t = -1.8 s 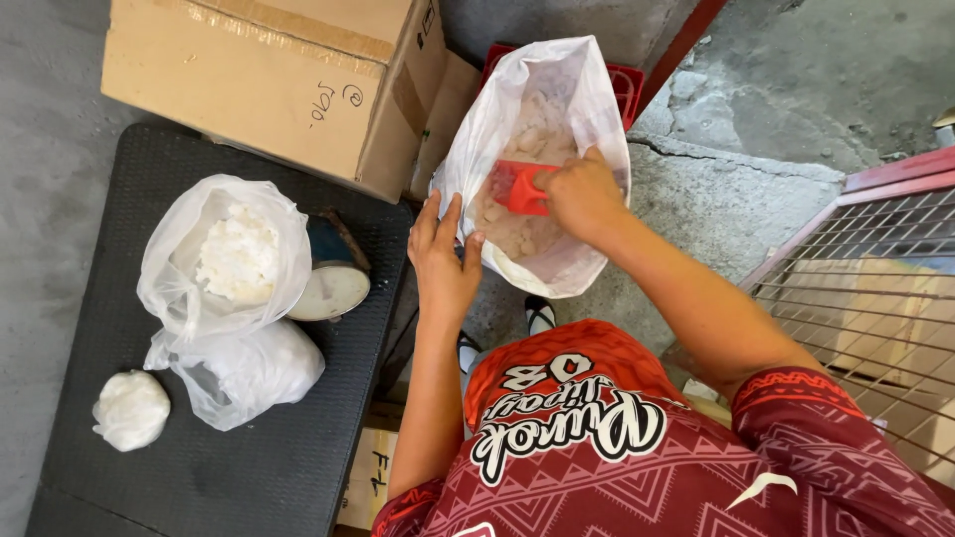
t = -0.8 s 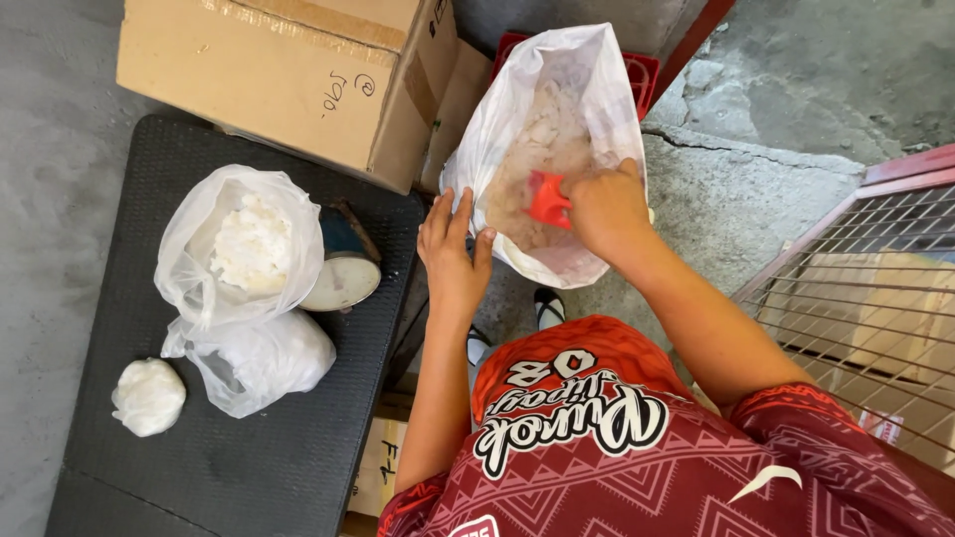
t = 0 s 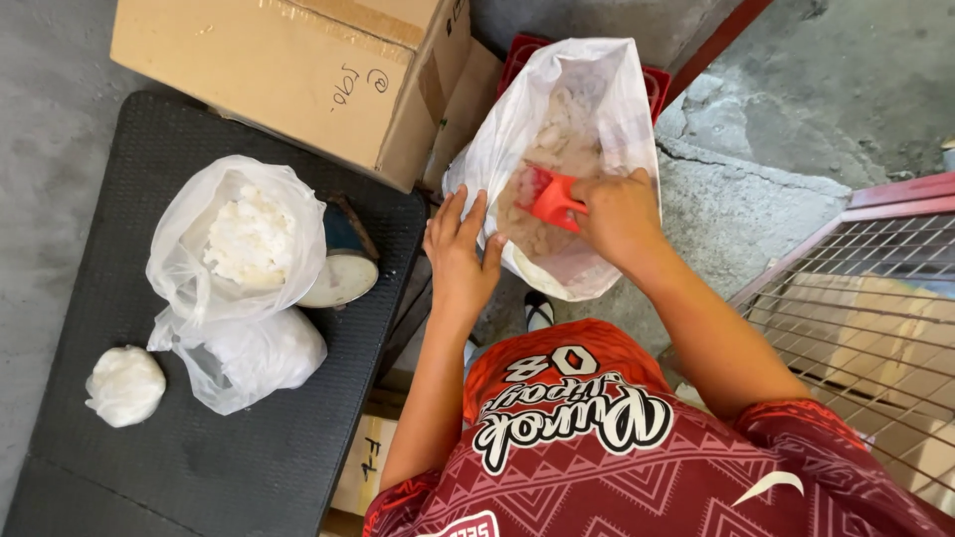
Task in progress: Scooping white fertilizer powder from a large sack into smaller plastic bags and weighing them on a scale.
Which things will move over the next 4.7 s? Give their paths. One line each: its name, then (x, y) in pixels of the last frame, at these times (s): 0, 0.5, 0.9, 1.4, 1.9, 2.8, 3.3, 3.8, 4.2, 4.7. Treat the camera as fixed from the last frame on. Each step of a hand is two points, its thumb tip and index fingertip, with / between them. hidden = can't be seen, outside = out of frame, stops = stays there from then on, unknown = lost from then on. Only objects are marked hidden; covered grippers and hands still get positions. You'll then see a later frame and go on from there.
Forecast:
red plastic scoop: (554, 198) (587, 208) (410, 247) (217, 276) (237, 254) (566, 171) (563, 212) (566, 253) stops
small plastic bag of white powder: (242, 242) (242, 242) (242, 242) (242, 242) (242, 242) (242, 242) (242, 242) (242, 242) (242, 242) (256, 271)
left hand: (502, 238)/(483, 195) (463, 225)/(428, 175) (347, 277)/(294, 233) (227, 329)/(173, 305) (217, 333)/(166, 309) (478, 254)/(459, 212) (523, 264)/(503, 224) (475, 286)/(451, 250) (340, 317)/(301, 290) (213, 327)/(183, 311)
right hand: (577, 216)/(577, 207) (617, 237)/(639, 223) (458, 270)/(476, 256) (265, 275)/(261, 276) (289, 259)/(291, 249) (601, 198)/(617, 203) (584, 222)/(598, 199) (495, 250)/(498, 223) (331, 302)/(316, 288) (276, 207)/(282, 203)

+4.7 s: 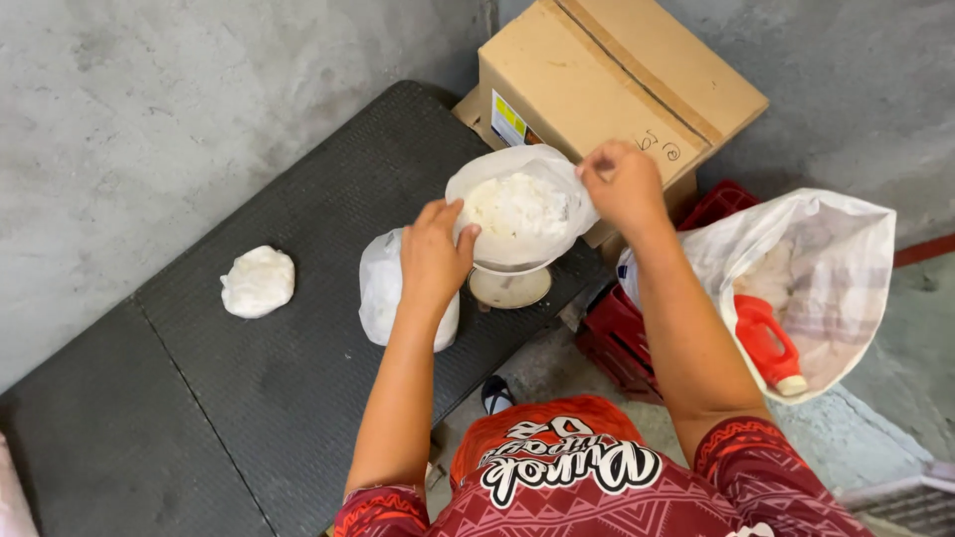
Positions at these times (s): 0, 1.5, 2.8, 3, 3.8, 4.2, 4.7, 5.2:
small plastic bag of white powder: (518, 209) (519, 236) (528, 226) (528, 230) (514, 216) (512, 219) stops
left hand: (475, 228)/(460, 202) (526, 286)/(467, 202) (454, 182)/(476, 188) (482, 189)/(490, 193) (534, 186)/(509, 149) (474, 170)/(476, 173) (522, 181)/(497, 147) (444, 177)/(455, 176)
right hand: (583, 170)/(586, 170) (536, 273)/(539, 171) (571, 170)/(553, 172) (570, 164)/(552, 178) (519, 194)/(509, 163) (525, 205)/(519, 174) (523, 187)/(505, 162) (532, 194)/(525, 194)

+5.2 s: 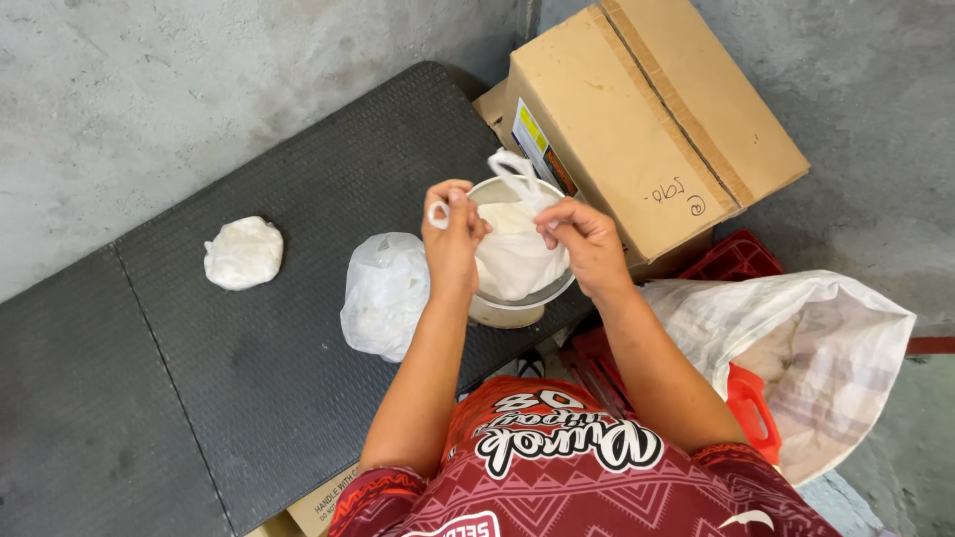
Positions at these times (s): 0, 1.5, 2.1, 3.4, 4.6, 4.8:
small plastic bag of white powder: (515, 248) (509, 231) (500, 228) (511, 227) (520, 243) (521, 241)
left hand: (456, 189)/(468, 190) (544, 231)/(543, 200) (521, 232)/(524, 244) (521, 242)/(518, 253) (520, 294)/(516, 195) (519, 286)/(514, 198)
right hand: (549, 225)/(541, 224) (539, 259)/(535, 258) (532, 240)/(538, 225) (541, 253)/(535, 241) (537, 242)/(522, 199) (536, 246)/(523, 200)

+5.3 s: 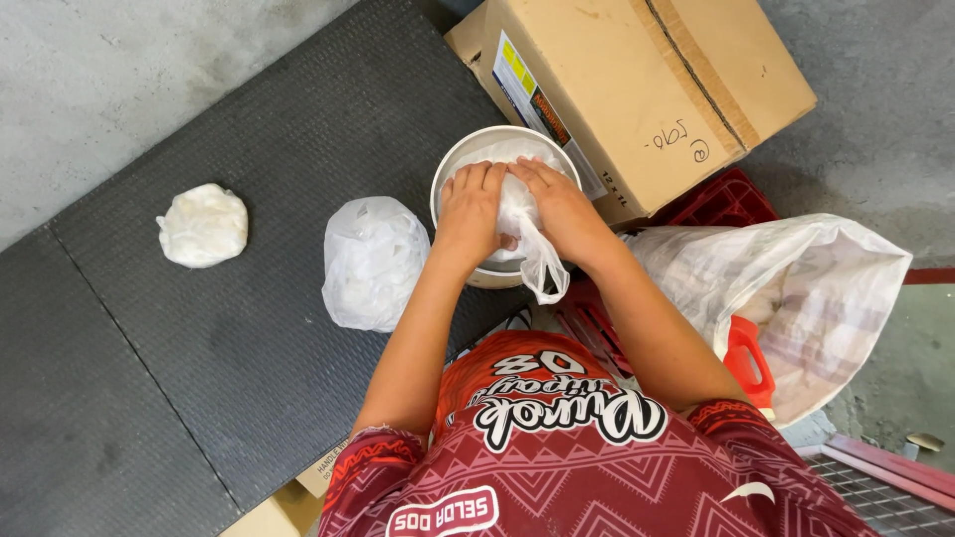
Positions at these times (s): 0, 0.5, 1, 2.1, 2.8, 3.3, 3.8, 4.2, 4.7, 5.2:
small plastic bag of white powder: (512, 201) (513, 202) (501, 202) (496, 203) (514, 195) (380, 231) (245, 285) (230, 260) (227, 263) (225, 247)
left hand: (510, 248)/(503, 165) (512, 244)/(506, 173) (484, 245)/(465, 160) (480, 230)/(454, 151) (484, 191)/(494, 167) (323, 227)/(320, 200) (192, 284)/(197, 270) (193, 259)/(199, 248) (245, 302)/(161, 269) (226, 280)/(192, 257)
right hand: (524, 222)/(513, 165) (521, 211)/(510, 174) (516, 254)/(508, 214) (522, 248)/(525, 170) (535, 179)/(506, 158) (379, 213)/(337, 198) (241, 271)/(215, 267) (226, 251)/(207, 248) (260, 305)/(237, 237) (246, 269)/(221, 218)

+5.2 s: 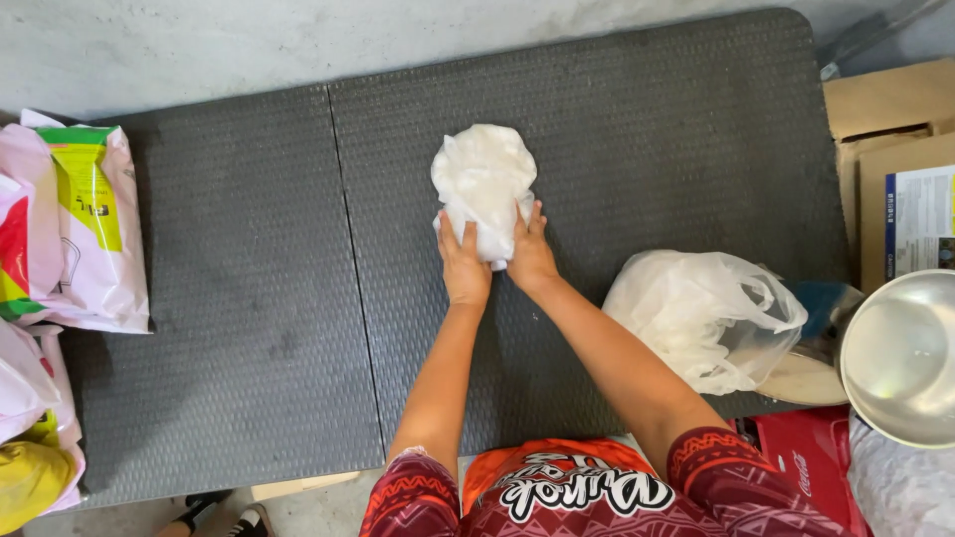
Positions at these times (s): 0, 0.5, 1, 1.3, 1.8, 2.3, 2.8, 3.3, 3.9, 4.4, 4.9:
small plastic bag of white powder: (489, 221) (483, 199) (497, 212) stops
empty translucent plastic bag: hidden hidden hidden hidden hidden (913, 492) outside outside outside (821, 503) (829, 519)
left hand: (484, 257)/(473, 222) (486, 242)/(460, 189) (565, 301)/(544, 259) (711, 342)/(721, 325) (749, 368)/(756, 339) outside outside/(942, 519) outside outside/(848, 524) (818, 516)/(823, 512) (775, 474)/(777, 468)
right hand: (507, 256)/(518, 199) (508, 242)/(526, 179) (579, 341)/(604, 286) (714, 397)/(724, 362) (769, 463)/(773, 426) (954, 488)/(889, 429) outside outside outside outside/(842, 507) outside/(914, 520)

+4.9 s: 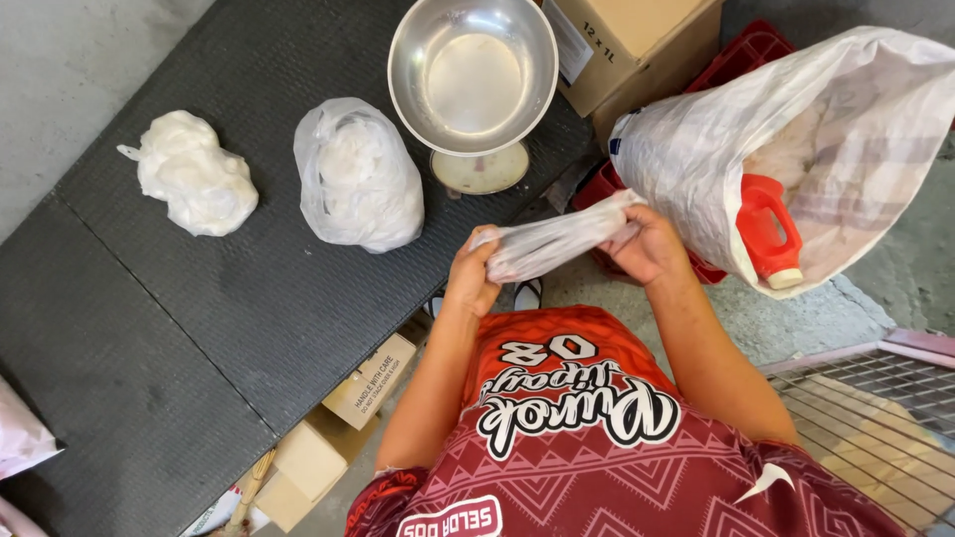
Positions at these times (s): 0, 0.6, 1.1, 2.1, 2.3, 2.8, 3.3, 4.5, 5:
empty translucent plastic bag: (555, 240) (545, 239) (546, 142) (449, 104) (460, 97) (463, 83) (453, 70) (462, 87) (468, 92)
left hand: (491, 237)/(492, 232) (488, 215)/(495, 212) (479, 178)/(498, 146) (396, 146)/(385, 96) (450, 109)/(449, 90) (499, 137)/(458, 99) (475, 141)/(452, 143) (449, 158)/(442, 136) (445, 112)/(456, 102)
right hand: (625, 207)/(616, 194) (591, 250)/(588, 236) (630, 117)/(629, 80) (527, 91)/(485, 50) (516, 93)/(473, 43) (529, 83)/(484, 40) (477, 113)/(469, 90) (490, 148)/(483, 106) (472, 113)/(461, 96)

